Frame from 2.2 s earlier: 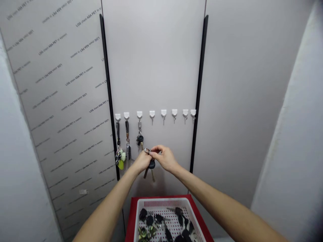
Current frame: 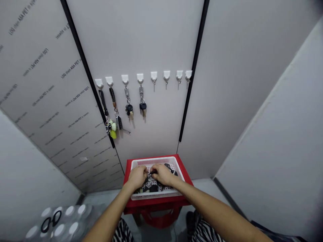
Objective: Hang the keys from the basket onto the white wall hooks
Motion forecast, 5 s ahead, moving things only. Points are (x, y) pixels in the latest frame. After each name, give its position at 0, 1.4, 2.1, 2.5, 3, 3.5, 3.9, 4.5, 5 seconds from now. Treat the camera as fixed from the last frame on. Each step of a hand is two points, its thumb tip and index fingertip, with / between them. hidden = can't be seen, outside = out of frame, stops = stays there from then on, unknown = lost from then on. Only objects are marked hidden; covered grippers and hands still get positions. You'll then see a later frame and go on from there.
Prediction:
key ring with round black fob: (151, 172) (154, 96) stops
bunch of black-headed keys: hidden hidden (166, 183) (166, 183) (165, 180) (159, 165) (158, 154) (167, 86) (166, 91)
left hand: (146, 173)/(147, 174) (148, 103)/(151, 96) (156, 182)/(160, 177) (158, 185)/(161, 180) (160, 177)/(161, 177) (155, 166)/(159, 164) (150, 155)/(154, 154) (163, 96)/(164, 86) (150, 144)/(152, 137)
right hand: (154, 175)/(150, 174) (158, 88)/(157, 90) (172, 184)/(167, 179) (169, 169)/(168, 172) (168, 173)/(166, 175) (161, 166)/(156, 161) (162, 152)/(162, 154) (171, 79)/(170, 82) (171, 120)/(168, 118)

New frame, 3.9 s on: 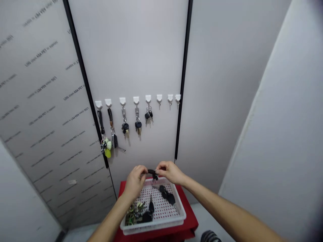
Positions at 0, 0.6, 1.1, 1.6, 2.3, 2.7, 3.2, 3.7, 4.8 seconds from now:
bunch of black-headed keys: (153, 174) (160, 108) (159, 111) stops
small key ring with black key: (151, 206) (151, 206) (151, 206) (147, 211) (159, 184) (170, 128) (169, 113) stops
key ring with black keys and fob: (167, 195) (167, 195) (167, 195) (167, 195) (167, 195) (167, 195) (167, 195) (167, 195) (178, 125)
left hand: (145, 175)/(148, 174) (156, 117)/(157, 108) (145, 164)/(147, 156) (141, 214)/(145, 213) (157, 188)/(158, 179) (169, 136)/(168, 127) (171, 121)/(166, 112) (158, 193)/(160, 186) (178, 130)/(179, 122)
right hand: (156, 172)/(157, 174) (163, 102)/(162, 105) (165, 138)/(162, 136) (153, 219)/(147, 212) (159, 178)/(160, 179) (174, 119)/(173, 120) (173, 103)/(171, 105) (171, 188)/(168, 189) (179, 119)/(178, 121)

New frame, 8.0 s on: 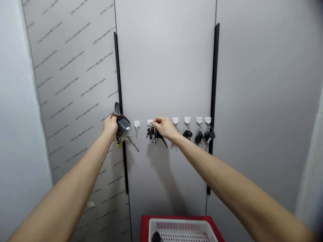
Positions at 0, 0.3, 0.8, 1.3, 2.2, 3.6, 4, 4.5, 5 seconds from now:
black strap keychain with green charms: hidden (148, 204) outside stops
car fob with braided leather strap: hidden (156, 188) hidden hidden hidden hidden (171, 236) stops
black and brass keys on metal clip: (151, 133) (169, 193) hidden hidden hidden hidden hidden hidden hidden
black-headed keys on metal clip: (159, 134) (180, 191) hidden hidden hidden hidden hidden hidden hidden
key ring with round black fob: (176, 137) (176, 137) (176, 137) (175, 124) (189, 223) hidden hidden hidden hidden
bunch of black-headed keys: (187, 134) (187, 134) (187, 134) (190, 122) (198, 225) hidden hidden hidden hidden
small key ring with black key: (199, 137) (199, 137) (199, 137) (199, 137) (199, 137) (203, 203) hidden hidden hidden
key ring with black keys and fob: (209, 135) (209, 135) (209, 135) (209, 135) (209, 135) (211, 209) hidden hidden hidden
right hand: (153, 124)/(152, 127) (169, 178)/(168, 183) (193, 155)/(191, 148) (195, 122)/(192, 118) (207, 227)/(197, 223) (217, 214)/(205, 208) (205, 172)/(206, 193) (198, 153)/(199, 177) (182, 212)/(182, 214)

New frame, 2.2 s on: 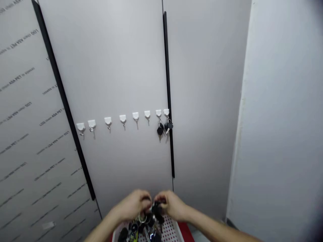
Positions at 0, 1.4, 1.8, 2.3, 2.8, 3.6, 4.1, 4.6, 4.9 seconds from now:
black strap keychain with green charms: (133, 231) (133, 231) (133, 231) (133, 231) (133, 231) (123, 219) (124, 237) (97, 203) (71, 187)
small key ring with black key: (160, 130) (159, 191) hidden hidden hidden hidden hidden hidden hidden
key ring with black keys and fob: (169, 126) (168, 192) hidden hidden hidden hidden hidden hidden hidden
left hand: (148, 203)/(151, 209) (159, 196)/(162, 197) (136, 173)/(142, 188) (117, 155)/(123, 179) (136, 211)/(134, 214) (120, 212)/(119, 215) (124, 204)/(126, 197) (94, 171)/(97, 167) (73, 152)/(75, 150)
right hand: (161, 211)/(153, 211) (167, 198)/(160, 195) (154, 164)/(155, 183) (144, 148)/(143, 171) (139, 205)/(140, 207) (141, 211)/(139, 207) (125, 195)/(125, 184) (88, 161)/(100, 155) (70, 142)/(79, 138)

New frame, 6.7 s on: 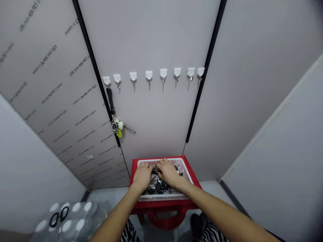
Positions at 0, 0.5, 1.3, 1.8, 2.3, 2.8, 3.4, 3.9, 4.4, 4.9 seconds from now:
car fob with braided leather strap: (156, 171) (156, 171) (156, 171) (156, 171) (156, 171) (156, 173) (154, 164) (139, 114) (138, 111) (136, 108)
black and brass keys on metal clip: hidden (158, 165) (127, 112) (123, 105) stops
left hand: (151, 173)/(154, 168) (153, 157)/(153, 158) (123, 109)/(123, 104) (118, 107)/(118, 99) (143, 164)/(146, 157) (150, 173)/(152, 170) (150, 144)/(149, 141) (138, 112)/(137, 107) (135, 113)/(134, 107) (159, 188)/(161, 181)
right hand: (160, 173)/(158, 170) (161, 165)/(155, 164) (123, 101)/(123, 105) (118, 94)/(118, 98) (153, 157)/(151, 156) (163, 174)/(162, 174) (152, 152)/(151, 154) (135, 97)/(135, 101) (136, 96)/(136, 101) (169, 186)/(165, 181)

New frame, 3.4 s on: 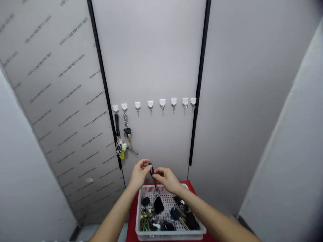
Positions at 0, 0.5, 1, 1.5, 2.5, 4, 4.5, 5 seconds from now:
car fob with braided leather strap: (156, 190) (142, 136) (140, 133) (139, 130) stops
black-headed keys on metal clip: hidden hidden hidden (167, 221) (164, 214) (160, 181) (155, 142) (152, 127)
left hand: (151, 167)/(150, 163) (140, 135)/(140, 130) (138, 136)/(137, 130) (161, 220)/(163, 212) (158, 211)/(160, 211) (157, 172)/(159, 170) (152, 139)/(153, 132) (150, 135)/(151, 127)
right hand: (153, 175)/(153, 178) (139, 123)/(139, 126) (139, 121)/(139, 124) (172, 219)/(168, 211) (174, 208)/(170, 199) (159, 175)/(157, 170) (152, 134)/(151, 137) (152, 118)/(151, 121)

